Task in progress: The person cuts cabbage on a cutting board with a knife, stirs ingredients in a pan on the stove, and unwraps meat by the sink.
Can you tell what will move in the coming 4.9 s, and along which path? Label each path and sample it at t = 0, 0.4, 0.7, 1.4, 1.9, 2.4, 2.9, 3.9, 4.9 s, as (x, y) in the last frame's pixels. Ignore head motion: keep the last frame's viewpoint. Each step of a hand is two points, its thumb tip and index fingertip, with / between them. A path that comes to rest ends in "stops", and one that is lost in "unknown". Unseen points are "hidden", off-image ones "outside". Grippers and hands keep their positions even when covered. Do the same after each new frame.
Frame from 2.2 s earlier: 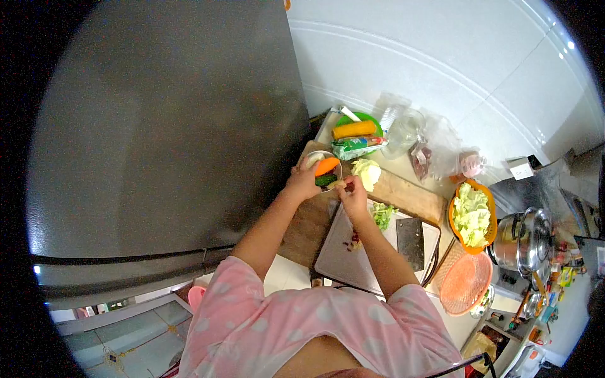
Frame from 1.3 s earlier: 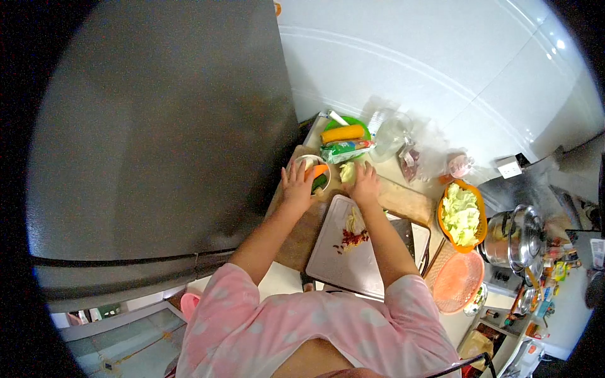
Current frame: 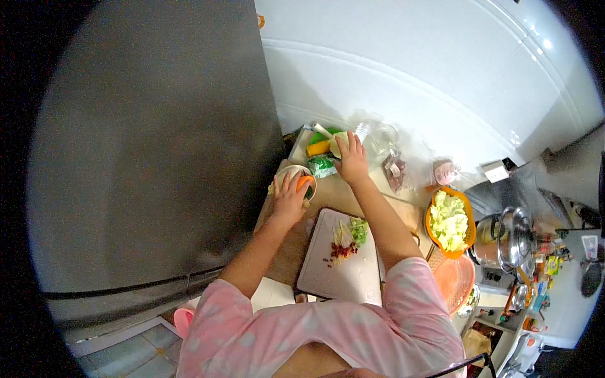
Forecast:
cleaver with wooden handle: (389, 256) (389, 256) (390, 259) (381, 232) (356, 248) (386, 250) stops
pink plastic colander: (454, 283) (454, 283) (454, 283) (454, 283) (454, 283) (454, 283) (454, 283) (457, 293) (501, 329)
chopped scallion, ginger and chili: (347, 240) (347, 240) (347, 240) (347, 240) (342, 257) (345, 250) (344, 251) (348, 255) (348, 255)
left hand: (304, 207)/(309, 180) (317, 244)/(325, 225) (328, 271)/(335, 261) (321, 265)/(324, 250) (318, 264)/(319, 249) (343, 266)/(341, 262) (358, 266)/(371, 267) (439, 295)/(439, 275) (477, 324)/(476, 320)
right hand: (338, 163)/(338, 137) (381, 241)/(386, 229) (380, 295)/(392, 283) (387, 265)/(393, 252) (380, 277)/(379, 262) (389, 283)/(399, 272) (393, 286)/(399, 277) (449, 323)/(452, 319) (482, 345)/(485, 340)

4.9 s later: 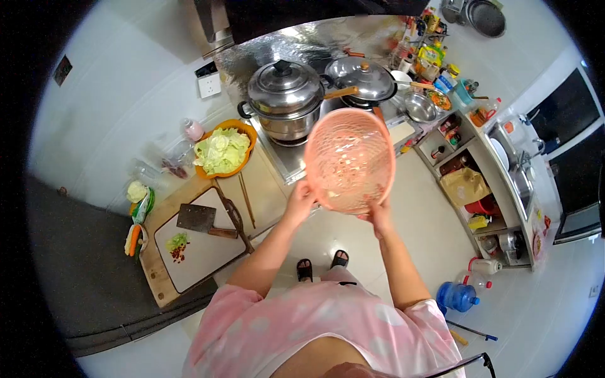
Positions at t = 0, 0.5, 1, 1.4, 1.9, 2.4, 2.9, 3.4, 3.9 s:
pink plastic colander: (350, 161) (482, 168) (539, 187) (553, 162) (552, 181) (562, 208) stops
left hand: (316, 188)/(315, 186) (449, 172)/(454, 172) (501, 172)/(502, 177) (508, 160)/(508, 163) (523, 163)/(521, 166) (528, 175)/(526, 178) (524, 180)/(523, 182) (533, 192)/(531, 193) (534, 211)/(534, 211)
right hand: (368, 196)/(376, 186) (479, 200)/(482, 193) (526, 208)/(527, 206) (544, 183)/(544, 183) (541, 199)/(540, 200) (549, 217)/(547, 217) (536, 212)/(541, 215) (533, 209)/(534, 207) (538, 220)/(538, 219)

